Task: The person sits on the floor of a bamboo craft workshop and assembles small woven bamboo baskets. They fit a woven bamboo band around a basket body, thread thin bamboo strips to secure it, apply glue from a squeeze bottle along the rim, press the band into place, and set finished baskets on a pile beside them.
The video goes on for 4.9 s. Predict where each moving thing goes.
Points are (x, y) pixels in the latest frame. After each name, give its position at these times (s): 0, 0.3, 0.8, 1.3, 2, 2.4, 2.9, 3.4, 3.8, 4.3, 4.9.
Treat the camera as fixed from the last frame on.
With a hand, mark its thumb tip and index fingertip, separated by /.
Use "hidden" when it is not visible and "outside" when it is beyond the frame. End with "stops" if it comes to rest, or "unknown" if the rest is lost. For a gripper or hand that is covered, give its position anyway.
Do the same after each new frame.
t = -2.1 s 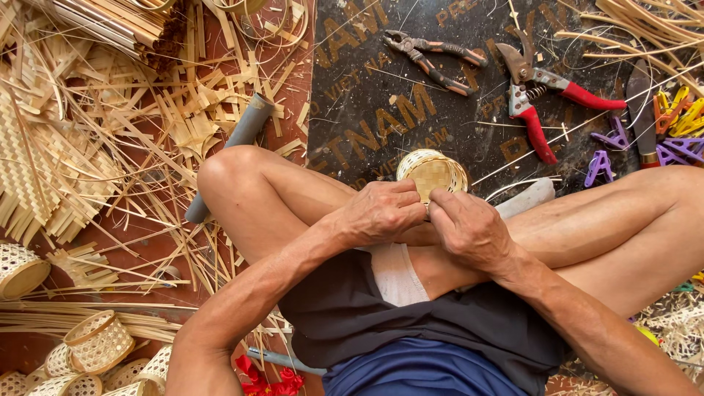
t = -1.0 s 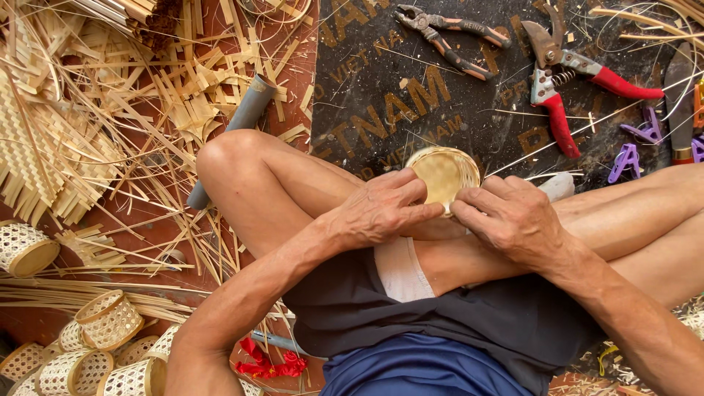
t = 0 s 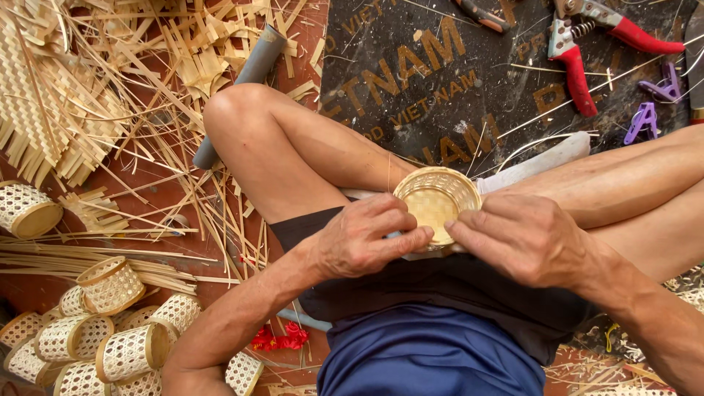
small woven bamboo basket: (437, 206) (444, 224) (458, 232) (456, 232) (467, 244) (471, 250) (456, 245) (463, 251) (455, 241) (463, 231) (457, 232)
left hand: (407, 247)/(431, 231) (423, 273)/(439, 256) (453, 288)/(473, 269) (455, 281)/(469, 272) (442, 316)/(456, 302) (455, 307)/(471, 294) (441, 301)/(443, 282) (434, 312)/(446, 291) (438, 289)/(442, 271) (444, 289)/(452, 263) (436, 282)/(445, 260)
right hand: (474, 246)/(456, 221) (489, 276)/(462, 246) (483, 232)/(487, 194) (476, 215)/(468, 189) (512, 318)/(503, 297) (514, 310)/(506, 297) (496, 299)/(480, 279) (487, 313)/(483, 297) (474, 288)/(485, 281) (488, 294)/(474, 271) (477, 274)/(484, 269)

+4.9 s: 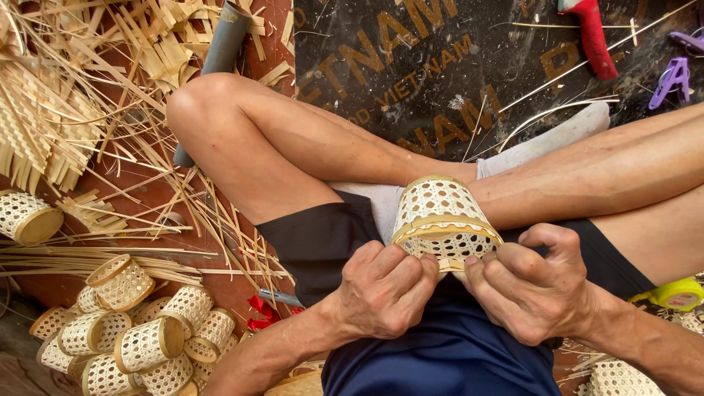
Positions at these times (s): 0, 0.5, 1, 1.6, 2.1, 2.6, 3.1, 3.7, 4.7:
small woven bamboo basket: (443, 222) (443, 224) (449, 226) (462, 230) (454, 223) (428, 216) (426, 216) (395, 204) (376, 233)
left hand: (422, 278)/(431, 255) (430, 276)/(432, 264) (406, 257)/(416, 241) (416, 263)/(406, 250) (417, 273)/(408, 265) (440, 252)/(410, 195) (405, 223)/(429, 184) (379, 218)/(360, 191) (400, 288)/(388, 257)
right hand: (466, 265)/(473, 261) (481, 290)/(462, 261) (477, 285)/(455, 259) (485, 294)/(464, 277) (500, 284)/(494, 254) (474, 195)/(476, 176) (455, 198)/(471, 195) (433, 186)/(428, 163) (420, 270)/(408, 243)

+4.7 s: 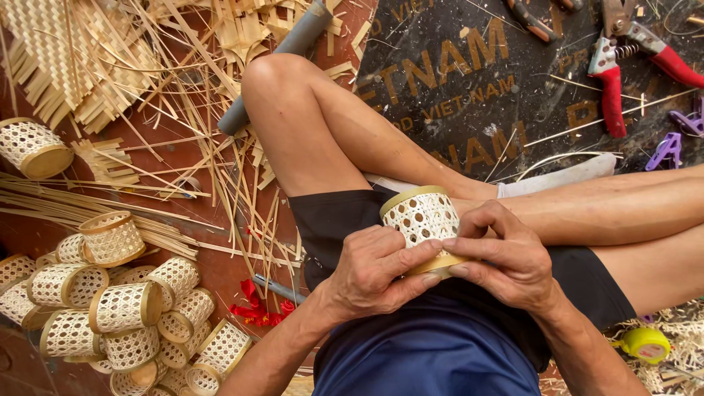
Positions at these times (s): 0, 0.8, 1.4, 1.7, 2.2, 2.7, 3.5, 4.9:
small woven bamboo basket: (424, 225) (423, 181) (464, 155) (462, 187) (501, 145) (484, 163) (488, 160) (483, 106)
left hand: (436, 278)/(437, 245) (397, 137)/(406, 143) (328, 123)/(348, 142) (447, 227)/(437, 127) (467, 171)/(460, 120) (476, 126)/(473, 129) (463, 135)/(464, 131) (444, 66)/(448, 68)
right hand: (453, 269)/(450, 241) (445, 152)/(441, 140) (498, 139)/(494, 128) (482, 155)/(470, 155) (514, 162)/(525, 138) (487, 138)/(504, 131) (509, 138)/(504, 136) (539, 60)/(526, 63)

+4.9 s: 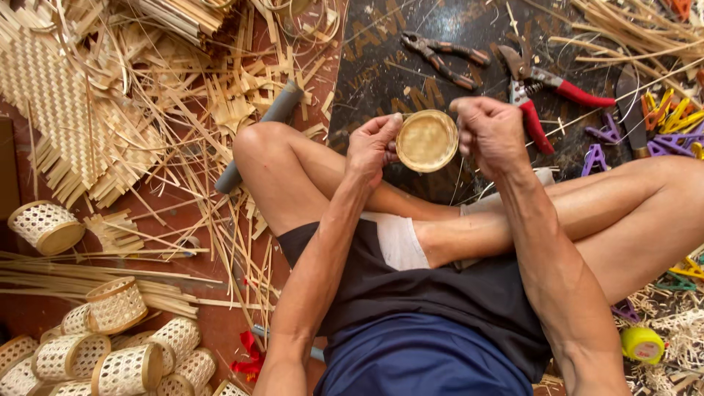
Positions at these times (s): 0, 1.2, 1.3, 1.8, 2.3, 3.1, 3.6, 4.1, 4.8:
small woven bamboo basket: (427, 141) (435, 103) (437, 107) (423, 123) (425, 129) (427, 117) stops
long thin bamboo strip: (611, 107) (611, 107) (611, 107) (611, 107) (702, 105) outside (633, 110) (602, 119) (625, 142)
left hand: (396, 116)/(401, 117) (405, 144)/(401, 132) (407, 148)/(402, 135) (399, 131)/(394, 117) (385, 146)/(385, 134) (366, 138)/(366, 129) (415, 163)/(446, 162) (379, 165)/(389, 153) (352, 193)/(364, 194)
right hand: (464, 102)/(456, 106) (462, 140)/(474, 117) (463, 136)/(476, 115) (451, 130)/(447, 122) (495, 125)/(489, 118) outside outside outside/(702, 111) (686, 119)/(676, 120)

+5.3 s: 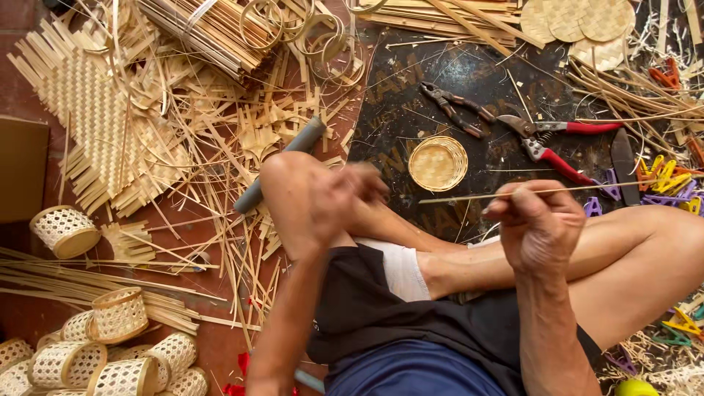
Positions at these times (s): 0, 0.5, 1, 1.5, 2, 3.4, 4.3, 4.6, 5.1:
gray plastic pipe: (294, 150) (267, 150) (388, 221) (399, 244) (406, 269) (272, 246) stops
long thin bamboo strip: (572, 189) (591, 209) (563, 204) (538, 255) (504, 214) (570, 211) (557, 187) stops
left hand: (372, 176)/(378, 173) (297, 116)/(292, 119) (411, 192)/(408, 159) (395, 212)/(418, 209) (382, 229)/(425, 240) (433, 219)/(436, 206) (422, 142)/(424, 138) (420, 151)/(425, 148) (421, 156)/(424, 152)
right hand: (525, 192)/(523, 189) (531, 199)/(528, 191) (535, 204)/(532, 200) (499, 241)/(504, 236) (485, 228)/(479, 221) (508, 208)/(506, 209) (460, 147)/(458, 138) (458, 150)/(455, 141) (455, 154)/(450, 145)

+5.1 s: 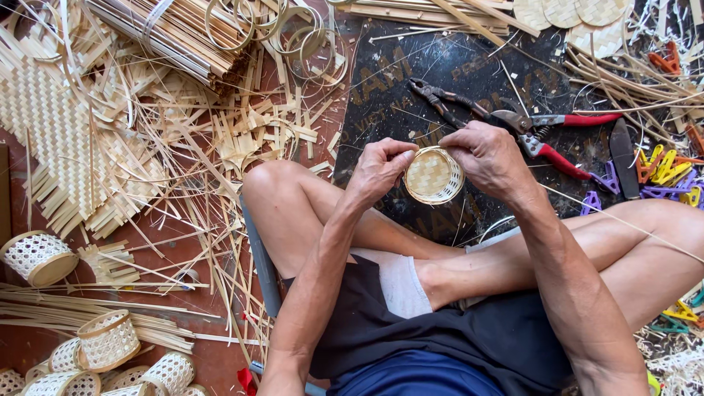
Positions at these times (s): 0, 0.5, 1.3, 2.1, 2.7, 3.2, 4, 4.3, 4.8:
small woven bamboo basket: (433, 175) (436, 186) (435, 215) (438, 217) (441, 227) (440, 221) stops
long thin bamboo strip: (561, 195) (576, 207) (578, 238) (542, 139) (568, 192) (495, 106) (464, 107) (457, 108) (452, 110)
left hand: (413, 155)/(416, 151) (423, 160)/(422, 160) (417, 195)/(414, 194) (423, 200)/(418, 200) (418, 217)/(417, 215) (422, 210)/(421, 208) (428, 229)/(428, 227) stops
right hand: (448, 153)/(443, 143) (449, 156)/(449, 151) (448, 193)/(447, 187) (443, 186)/(447, 180) (441, 201)/(452, 198) (454, 199)/(453, 193) (432, 220)/(432, 215) stops

